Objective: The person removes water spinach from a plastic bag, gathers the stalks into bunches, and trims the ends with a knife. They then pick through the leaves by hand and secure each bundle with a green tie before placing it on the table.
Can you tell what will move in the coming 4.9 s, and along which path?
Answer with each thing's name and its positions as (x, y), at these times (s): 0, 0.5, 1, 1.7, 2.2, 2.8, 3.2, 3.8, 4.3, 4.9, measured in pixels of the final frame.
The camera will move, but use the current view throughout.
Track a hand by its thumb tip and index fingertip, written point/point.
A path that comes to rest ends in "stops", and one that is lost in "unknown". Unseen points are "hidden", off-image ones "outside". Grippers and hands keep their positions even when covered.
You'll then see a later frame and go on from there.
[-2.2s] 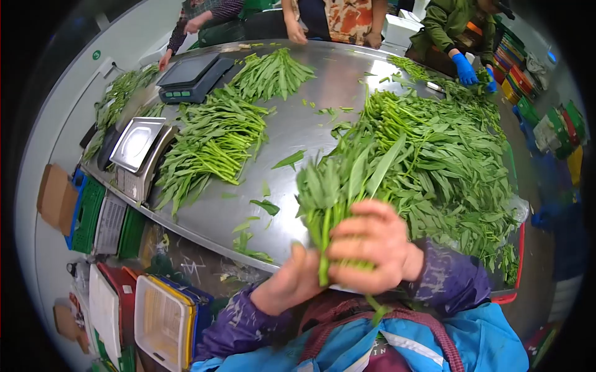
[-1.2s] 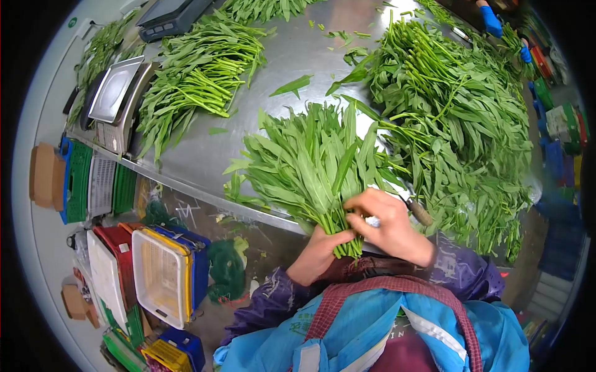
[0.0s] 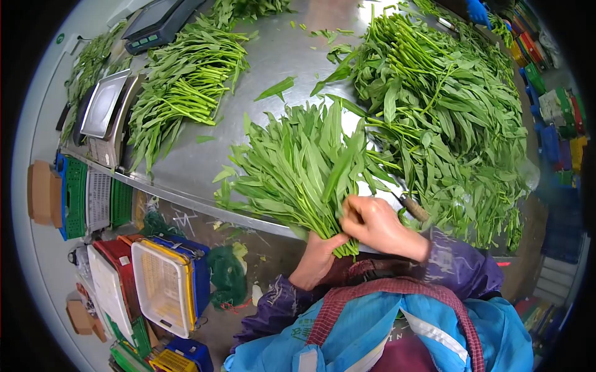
bunch of trimmed water spinach: (305, 177) (308, 178) (302, 181) (300, 185) (295, 181) (169, 146) (121, 146) (296, 173) (296, 180) (298, 180)
left hand: (348, 234)/(342, 211) (329, 230)/(341, 216) (324, 233)/(323, 216) (312, 242)/(318, 228) (309, 240)/(311, 223) (192, 210)/(192, 196) (191, 182)/(187, 159) (312, 226)/(316, 212) (322, 230)/(338, 213) (325, 229)/(342, 209)
right hand: (345, 222)/(352, 218) (352, 227)/(352, 208) (337, 231)/(343, 192) (342, 220)/(339, 199) (352, 209)/(350, 182) (430, 143)/(425, 101) (402, 112)/(406, 62) (354, 205)/(344, 197) (350, 199)/(344, 221) (353, 213)/(370, 228)

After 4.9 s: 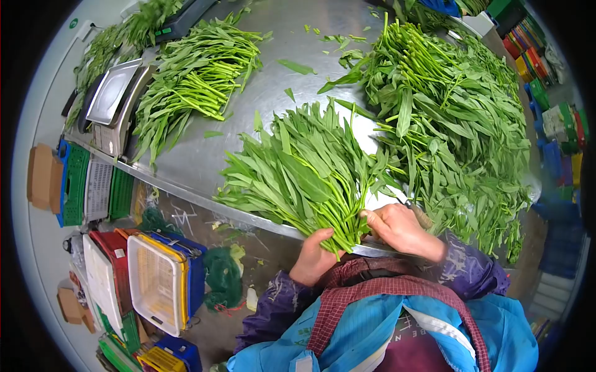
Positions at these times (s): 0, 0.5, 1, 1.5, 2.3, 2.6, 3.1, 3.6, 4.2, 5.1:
bunch of trimmed water spinach: (305, 179) (306, 179) (300, 179) (295, 183) (299, 183) (293, 191) (296, 191) (300, 192) (300, 189) (308, 185)
left hand: (330, 229)/(349, 210) (330, 231)/(346, 214) (335, 229)/(350, 215) (326, 230)/(343, 215) (330, 237)/(332, 221) (313, 233)/(325, 218) (323, 241)/(325, 220) (326, 238)/(334, 222) (334, 245)/(345, 231) (340, 251)/(350, 237)
right hand: (360, 214)/(376, 230) (362, 233)/(364, 226) (381, 240)/(376, 229) (348, 212)/(345, 211) (335, 214)/(333, 202) (345, 209)/(336, 207) (363, 197)/(350, 204) (340, 226)/(333, 215) (347, 224)/(363, 222) (361, 237)/(359, 234)

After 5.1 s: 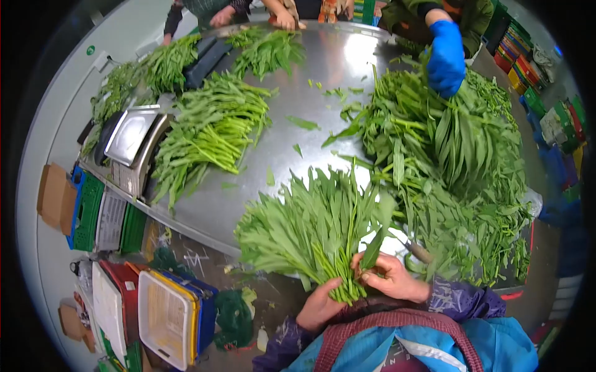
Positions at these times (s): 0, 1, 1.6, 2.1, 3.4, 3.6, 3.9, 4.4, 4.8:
bunch of trimmed water spinach: (315, 232) (312, 245) (308, 248) (310, 243) (314, 237) (309, 240) (312, 238) (305, 231) (328, 211)
leafy water spinach sprig: hidden hidden hidden hidden (332, 325) (400, 237) (407, 242) stops
left hand: (345, 288)/(355, 276) (336, 283)/(351, 272) (321, 279)/(351, 267) (324, 277)/(351, 265) (346, 288)/(354, 275) (340, 283)/(349, 274) (350, 285)/(353, 269) (346, 278)/(350, 263) (353, 281)/(347, 264)
right hand: (363, 275)/(361, 272) (346, 265)/(351, 261) (350, 266)/(345, 257) (345, 279)/(353, 268) (361, 325)/(347, 319) (414, 266)/(412, 251) (358, 271)/(359, 244) (353, 276)/(347, 251) (335, 272)/(332, 252)

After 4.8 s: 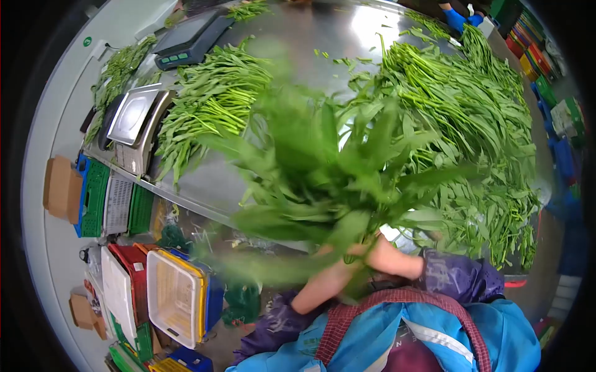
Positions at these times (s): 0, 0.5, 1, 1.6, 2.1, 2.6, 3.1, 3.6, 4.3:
bunch of trimmed water spinach: (335, 181) (343, 196) (327, 198) (326, 200) (324, 206) (284, 189) (177, 156) (192, 165) (192, 165)
left hand: (360, 256)/(355, 238) (348, 236)/(361, 234) (350, 246)/(356, 234) (362, 246)/(366, 237) (365, 249)/(368, 238) (316, 231)/(321, 216) (203, 139)/(209, 138) (246, 167)/(237, 167) (371, 187)/(382, 172)
right hand: (342, 246)/(339, 225) (376, 221)/(363, 223) (359, 232)/(353, 220) (363, 234)/(368, 227) (372, 235)/(370, 240) (385, 262)/(380, 269) (379, 245)/(378, 252) (376, 237)/(375, 243) (392, 251)/(389, 256)

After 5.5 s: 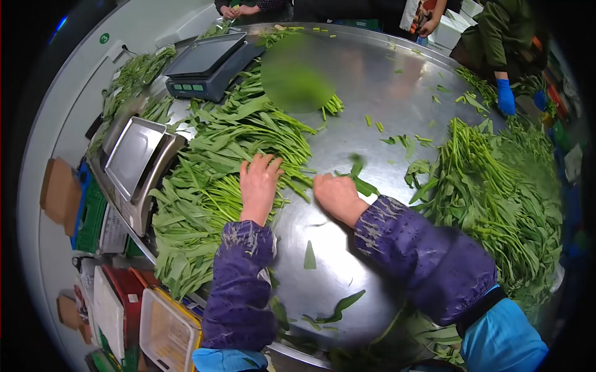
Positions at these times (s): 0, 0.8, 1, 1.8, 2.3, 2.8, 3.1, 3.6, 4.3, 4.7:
bunch of untrimmed water spinach: hidden hidden hidden (462, 290) (462, 290) (462, 290) (467, 282) (454, 293) (447, 299) (443, 300)
wooden-handled knife: hidden hidden hidden (467, 363) (485, 358) (448, 357) stops
left hand: (279, 171)/(278, 159) (319, 325)/(301, 304) (365, 355)/(362, 335) (469, 345)/(476, 339) (477, 352)/(479, 336) (435, 335)/(431, 320) (456, 320)/(452, 306) (455, 277)/(461, 269) (458, 283)/(460, 274) (452, 293)/(458, 282)
right hand: (320, 192)/(321, 186) (369, 320)/(377, 295) (359, 347)/(364, 327) (450, 371)/(449, 365) (533, 319)/(537, 313) (459, 306)/(469, 287) (483, 304)/(494, 282) (501, 256)/(511, 238) (482, 279)/(487, 260) (466, 312)/(484, 282)

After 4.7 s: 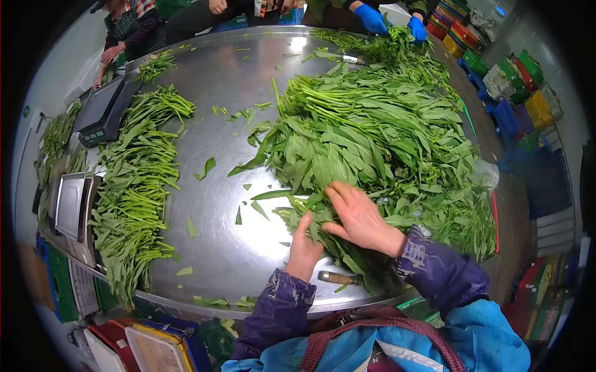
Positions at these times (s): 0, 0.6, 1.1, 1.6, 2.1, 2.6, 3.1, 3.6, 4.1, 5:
bunch of untrimmed water spinach: (340, 232) (346, 241) (348, 244) (348, 311) (302, 275) (232, 293) (237, 271) (246, 263) (294, 265) (369, 257)
wooden-handled knife: (352, 280) (352, 280) (352, 280) (352, 280) (352, 280) (352, 280) (338, 285) (349, 292) (398, 268) (433, 258)
left hand: (310, 217)/(320, 206) (314, 254)/(326, 246) (317, 259)/(322, 246) (296, 332)/(301, 317) (273, 283)/(277, 261) (173, 300)/(178, 285) (179, 268)/(183, 251) (195, 258)/(201, 235) (319, 258)/(324, 238) (424, 259)/(426, 247)
right hand: (327, 229)/(331, 195) (327, 287)/(331, 250) (330, 278)/(333, 253) (349, 221)/(345, 207) (305, 315)/(303, 270) (343, 287)/(346, 263) (343, 291)/(342, 279) (364, 321)/(357, 295) (390, 287)/(393, 273) (429, 270)/(431, 264)

